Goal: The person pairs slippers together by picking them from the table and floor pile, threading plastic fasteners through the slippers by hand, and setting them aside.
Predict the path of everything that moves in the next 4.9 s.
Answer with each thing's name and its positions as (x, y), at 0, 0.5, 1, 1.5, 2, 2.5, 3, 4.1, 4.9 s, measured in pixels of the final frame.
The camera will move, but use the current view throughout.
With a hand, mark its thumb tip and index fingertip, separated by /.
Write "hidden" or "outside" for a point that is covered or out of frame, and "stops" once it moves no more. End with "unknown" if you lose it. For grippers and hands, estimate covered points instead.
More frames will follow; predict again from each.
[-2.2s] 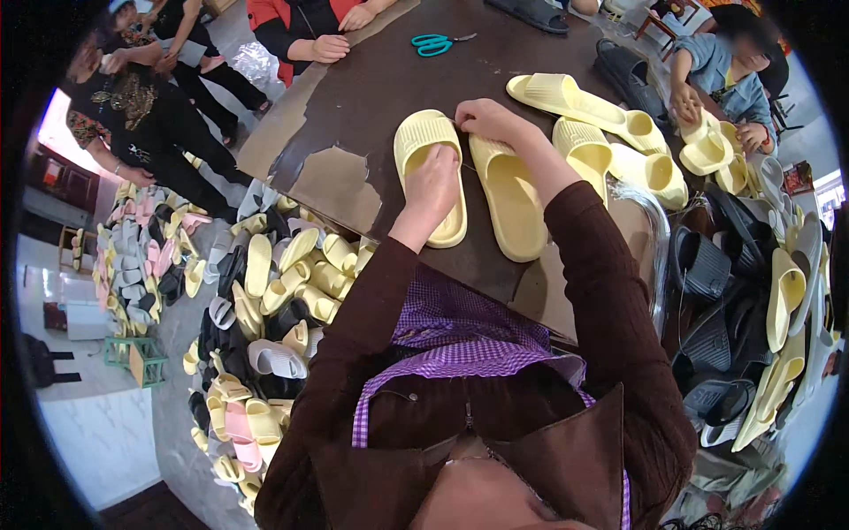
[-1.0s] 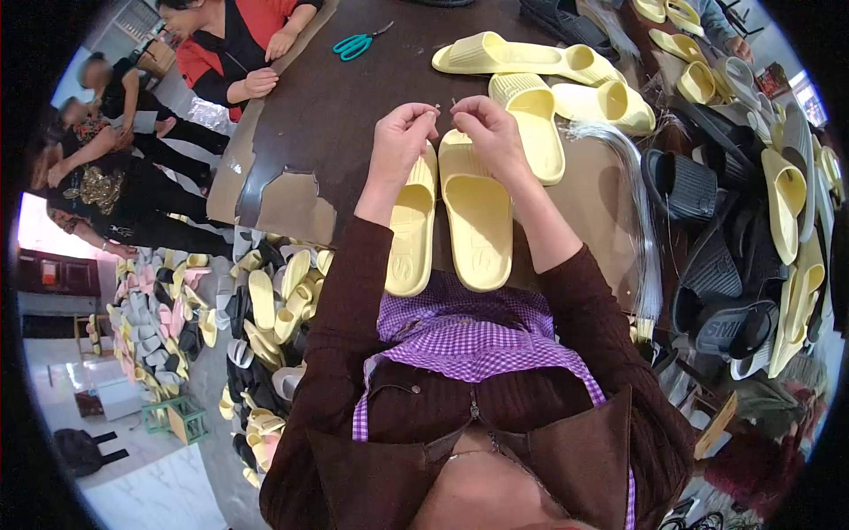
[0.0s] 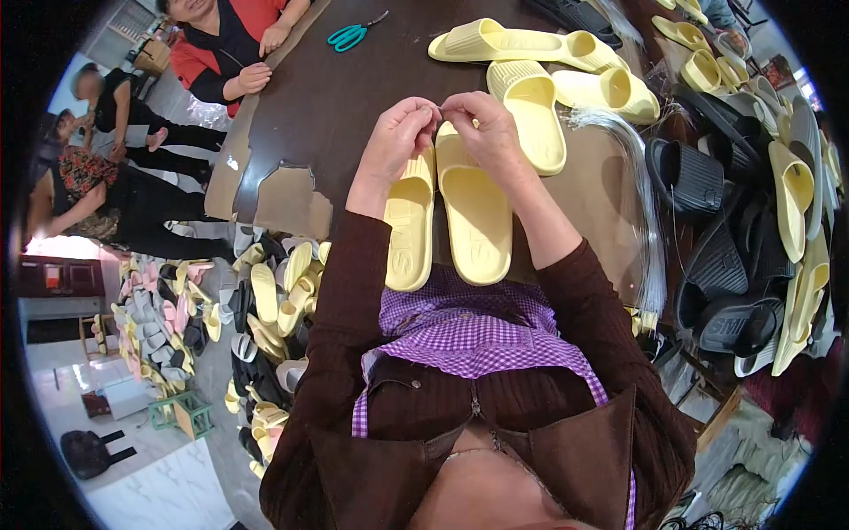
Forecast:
yellow slipper: (410, 215) (410, 215) (410, 215) (410, 215) (408, 203) (357, 180) (440, 84) hidden hidden
yellow slipper: (475, 204) (475, 204) (475, 204) (475, 204) (469, 188) (440, 164) (504, 103) hidden hidden
thin clear plastic fastener: (439, 109) (439, 110) (439, 117) (430, 122) (418, 118) (374, 84) hidden hidden hidden
left hand: (429, 110)/(437, 116) (428, 112)/(436, 118) (435, 117)/(441, 123) (340, 192)/(339, 193) (405, 273)/(404, 272) (424, 246)/(415, 231) (412, 224)/(417, 218) (428, 221)/(435, 222) (378, 322)/(378, 326)
right hand: (453, 113)/(449, 107) (452, 115)/(448, 109) (450, 115)/(447, 109) (525, 194)/(527, 174) (496, 228)/(507, 186) (469, 216)/(467, 184) (522, 134)/(516, 117) (460, 184)/(451, 170) (435, 253)/(411, 226)

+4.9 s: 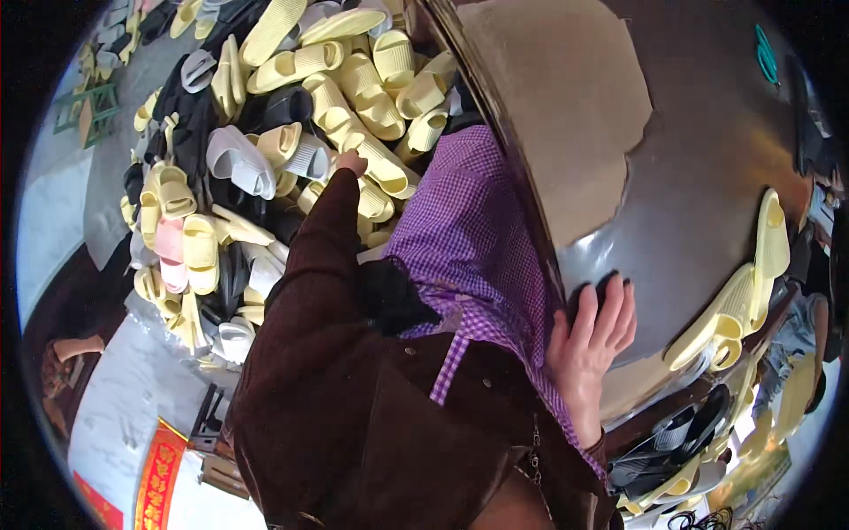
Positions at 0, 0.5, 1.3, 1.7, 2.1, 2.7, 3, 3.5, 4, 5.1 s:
yellow slipper: (367, 155) (377, 158) (402, 173) (408, 173) (321, 144) (193, 44) (597, 190) (657, 265) (620, 210) (671, 207)
yellow slipper: (393, 176) (401, 179) hidden hidden (371, 148) outside (696, 272) (679, 324) (664, 317) (690, 294)
left hand: (363, 157)/(357, 158) (378, 166)/(375, 162) (415, 179)/(416, 183) (416, 170)/(415, 175) (293, 150)/(289, 149) (112, 163)/(112, 166) (507, 252)/(494, 219) (641, 314)/(637, 285) (596, 206)/(586, 187) (703, 229)/(720, 197)
right hand: (566, 315)/(590, 286) (566, 328)/(594, 305) (562, 332)/(593, 309) (564, 330)/(593, 305) (567, 319)/(590, 289) (597, 340)/(664, 320) (672, 372)/(698, 343) (682, 377)/(683, 364) (671, 377)/(671, 362) (686, 349)/(694, 341)

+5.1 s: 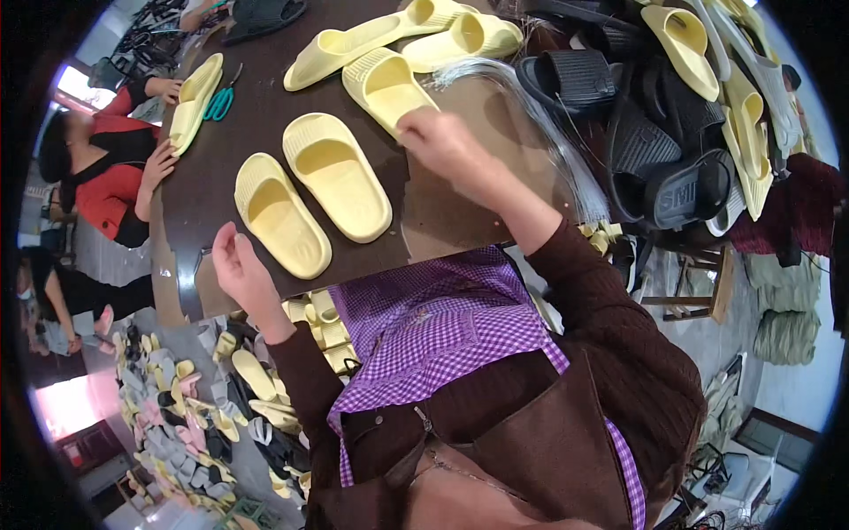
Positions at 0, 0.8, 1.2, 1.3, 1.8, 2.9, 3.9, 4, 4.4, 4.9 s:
thin clear plastic fastener: hidden hidden hidden hidden (458, 88) (301, 200) (352, 151) (361, 158) (363, 251) (325, 193)
left hand: (238, 235)/(229, 224) (330, 194)/(328, 180) (410, 155)/(408, 141) (426, 139)/(424, 124) (451, 94)/(449, 85) (239, 223)/(237, 222) (329, 236)/(321, 216) (340, 238)/(334, 218) (366, 263)/(369, 248) (331, 205)/(337, 204)
right hand: (407, 131)/(405, 120) (489, 79)/(488, 76) (485, 81)/(484, 80) (481, 80)/(479, 81) (471, 87)/(464, 81) (411, 131)/(406, 122) (375, 203)/(374, 198) (376, 211)/(371, 207) (386, 233)/(381, 229) (346, 182)/(344, 181)

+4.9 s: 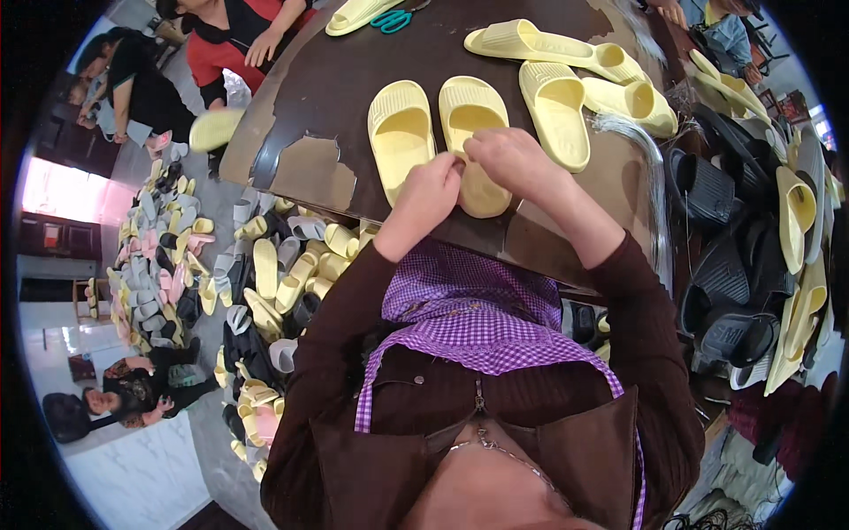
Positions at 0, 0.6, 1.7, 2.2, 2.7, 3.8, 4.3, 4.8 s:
yellow slipper: (402, 142) (402, 142) (402, 142) (402, 142) (402, 142) (402, 142) (409, 163) (419, 167)
yellow slipper: (475, 139) (475, 139) (475, 139) (475, 139) (475, 139) (475, 139) (482, 193) (483, 195)
thin clear plastic fastener: (459, 155) (451, 111) (447, 116) (439, 116) (435, 117) (463, 94) (492, 96) (487, 95)
left hand: (460, 168)/(462, 171) (456, 130)/(448, 140) (440, 130)/(432, 132) (433, 130)/(422, 135) (437, 134)/(426, 136) (415, 126)/(421, 115) (483, 101)/(487, 98) (477, 96)/(484, 96)
right hand: (483, 158)/(482, 156) (504, 91)/(495, 85) (468, 67)/(468, 62) (421, 74)/(417, 71) (405, 80)/(401, 82) (484, 76)/(484, 75) (498, 97)/(498, 94) (494, 104)/(492, 102)

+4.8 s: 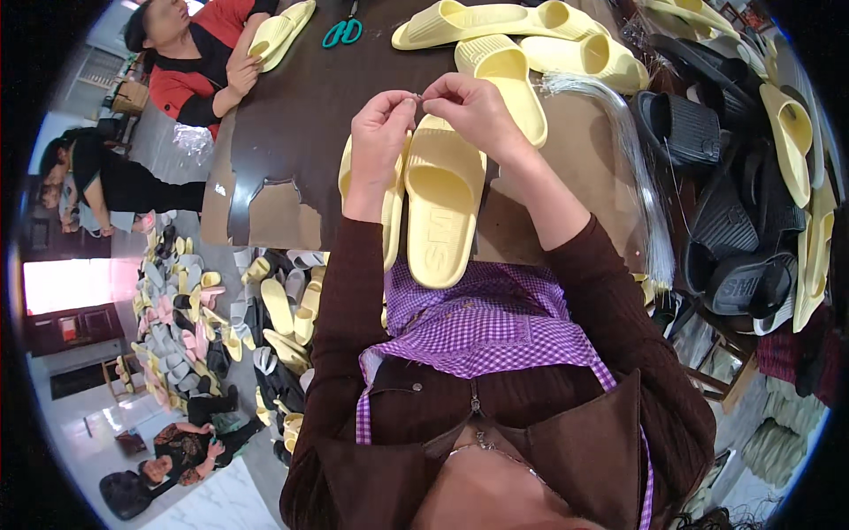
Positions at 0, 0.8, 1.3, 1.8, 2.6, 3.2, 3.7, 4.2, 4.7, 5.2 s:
yellow slipper: (371, 189) (371, 189) (371, 189) (371, 189) (371, 189) (371, 189) (363, 173) (344, 168) outside hidden
yellow slipper: (444, 199) (444, 199) (444, 199) (444, 199) (444, 199) (450, 189) (452, 180) (411, 149) outside hidden
thin clear plastic fastener: (418, 98) (421, 102) (421, 102) (421, 103) (427, 104) (429, 103) (414, 96) (359, 69) hidden hidden
left hand: (410, 101)/(418, 98) (412, 103)/(416, 100) (413, 105)/(417, 102) (414, 106)/(418, 104) (420, 116)/(421, 106) (344, 263)/(351, 269) (381, 254)/(387, 249) (386, 240)/(387, 235) (415, 230)/(413, 220) (417, 218)/(421, 213)
right hand: (430, 104)/(429, 101) (429, 105)/(429, 101) (430, 105)/(430, 100) (429, 106)/(432, 102) (433, 99)/(431, 95) (471, 243)/(468, 227) (484, 229)/(483, 228) (438, 222)/(431, 204) (614, 2)/outside (494, 44)/(481, 40)

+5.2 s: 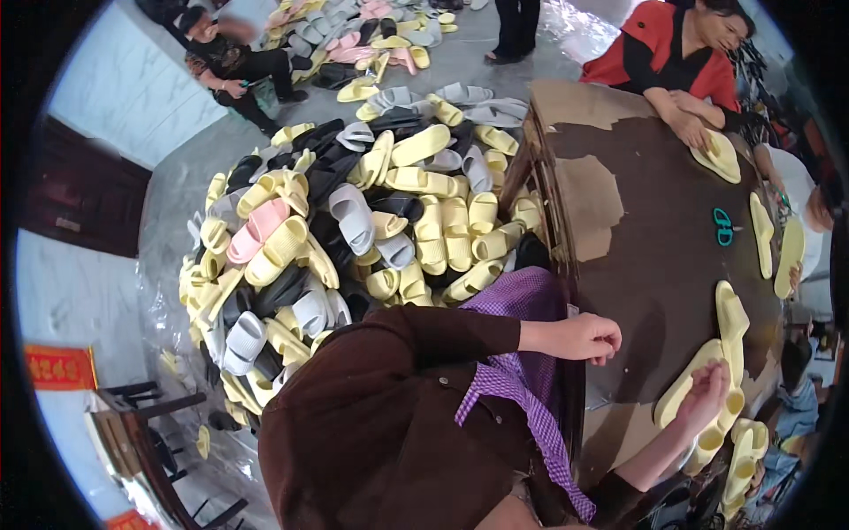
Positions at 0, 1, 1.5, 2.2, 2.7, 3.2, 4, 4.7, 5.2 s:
yellow slipper: (285, 238) (285, 238) (285, 238) (284, 233) (293, 246) (463, 202) (737, 472) (739, 462) (740, 471)
yellow slipper: (267, 264) (267, 264) (267, 264) (261, 246) (261, 247) (412, 156) (680, 322) (663, 287) (653, 237)
left hand: (609, 349)/(611, 350) (504, 165)/(533, 124) (478, 184)/(488, 162) (295, 255)/(286, 258) (290, 248)/(284, 251) (440, 227)/(431, 207) (649, 253)/(650, 250) (627, 199)/(625, 208) (605, 135)/(602, 145)
right hand: (723, 377)/(725, 364) (591, 307)/(589, 301) (581, 322)/(585, 299) (578, 330)/(582, 300) (576, 327)/(578, 302) (558, 324)/(586, 293) (635, 415)/(659, 392) (642, 393)/(656, 378) (650, 421)/(660, 408)

